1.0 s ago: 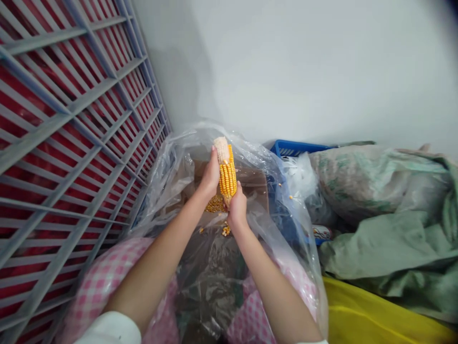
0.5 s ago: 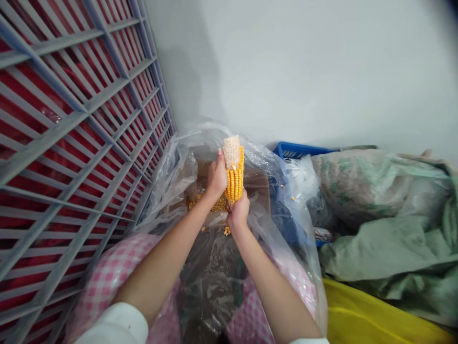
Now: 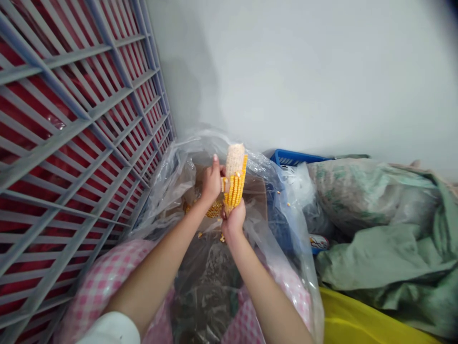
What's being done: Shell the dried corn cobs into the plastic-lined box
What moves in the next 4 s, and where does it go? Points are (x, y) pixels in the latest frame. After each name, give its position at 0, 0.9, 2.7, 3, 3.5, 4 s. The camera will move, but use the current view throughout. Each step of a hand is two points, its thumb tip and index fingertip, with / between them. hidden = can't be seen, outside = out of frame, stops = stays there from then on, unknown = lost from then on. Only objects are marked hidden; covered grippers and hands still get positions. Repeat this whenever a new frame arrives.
left hand: (217, 158)/(229, 176) (228, 165)/(233, 184) (227, 157)/(234, 174) (220, 159)/(232, 175) unknown

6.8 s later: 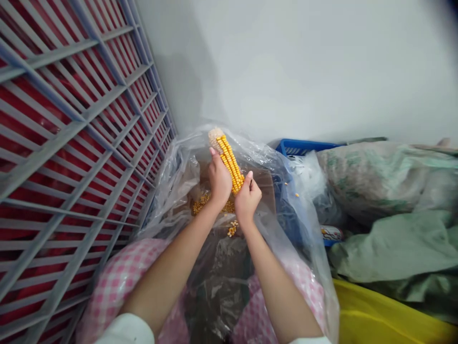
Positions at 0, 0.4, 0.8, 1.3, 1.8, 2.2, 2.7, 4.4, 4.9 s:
dried yellow corn cob: (228, 161) (235, 164) (229, 167) (219, 166) (223, 163) (221, 165) (237, 163) (228, 169) (233, 165)
left hand: (212, 152)/(229, 159) (217, 151)/(229, 165) (208, 146)/(227, 153) (206, 152)/(222, 154) (200, 146)/(227, 154) (199, 146)/(225, 156) (211, 150)/(221, 157) (202, 146)/(229, 153) (214, 148)/(228, 158)
right hand: (250, 174)/(243, 191) (257, 177)/(245, 190) (254, 176)/(246, 190) (234, 180)/(232, 185) (227, 186)/(227, 185) (223, 187)/(225, 186) (241, 178)/(238, 184) (229, 186)/(233, 191) (236, 179)/(236, 188)

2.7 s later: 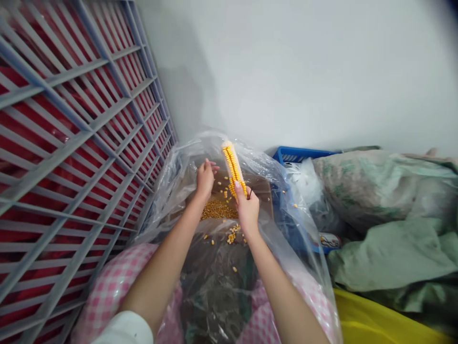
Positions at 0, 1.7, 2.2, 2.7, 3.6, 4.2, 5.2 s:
dried yellow corn cob: (234, 170) (225, 176) (230, 171) (227, 174) (238, 169) (240, 169) (269, 167)
right hand: (237, 185)/(235, 190) (226, 192)/(230, 197) (232, 186)/(233, 194) (229, 189)/(232, 197) (241, 184)/(236, 189) (243, 183)/(240, 191) (281, 173)/(267, 184)

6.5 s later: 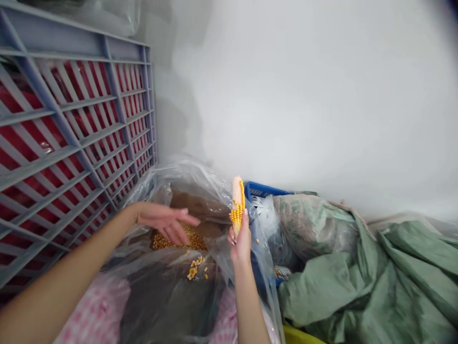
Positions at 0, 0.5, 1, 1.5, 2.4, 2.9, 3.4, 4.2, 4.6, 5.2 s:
dried yellow corn cob: (238, 205) (209, 205) (222, 217) (228, 224) (221, 228) (218, 229) (211, 229) (203, 229) stops
thin dark metal nail: hidden hidden (241, 211) (254, 217) (256, 217) (253, 213) (244, 212) (241, 212) (239, 212) hidden
right hand: (246, 213)/(236, 221) (220, 212)/(207, 225) (248, 211)/(238, 209) (250, 210)/(236, 217) (248, 211)/(240, 206) (247, 209)/(237, 213) (235, 208)/(231, 212) (231, 210)/(227, 214) (231, 208)/(229, 219) (232, 209)/(228, 220)

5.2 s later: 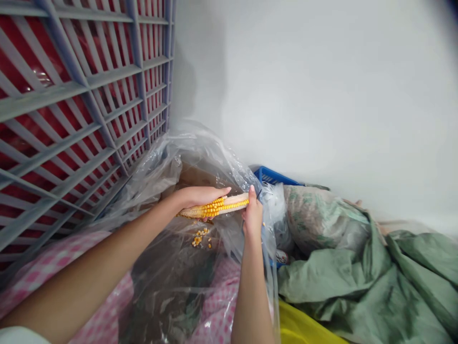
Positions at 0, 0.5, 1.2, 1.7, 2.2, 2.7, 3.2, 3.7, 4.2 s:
left hand: (234, 190)/(222, 213) (235, 188)/(226, 205) (234, 186)/(228, 201) (236, 187)/(226, 208) (235, 184)/(229, 202) (234, 185)/(227, 200) (234, 184)/(227, 199) stops
right hand: (252, 189)/(244, 200) (258, 188)/(242, 194) (260, 190)/(243, 190) (255, 189)/(244, 198) (250, 191)/(244, 190) (250, 191)/(244, 191) (249, 191)/(245, 188) (250, 189)/(247, 193) (247, 188)/(249, 189)

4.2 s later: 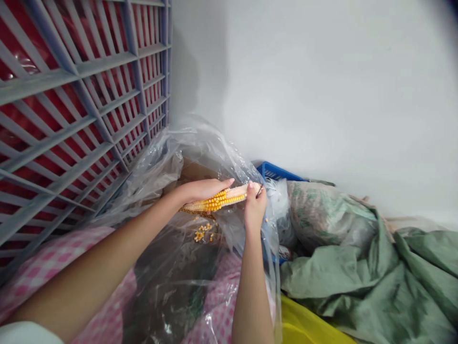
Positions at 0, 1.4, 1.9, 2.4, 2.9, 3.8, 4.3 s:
thin dark metal nail: (259, 191) (254, 187) (251, 185) (255, 188) (258, 188) (252, 187) (249, 186)

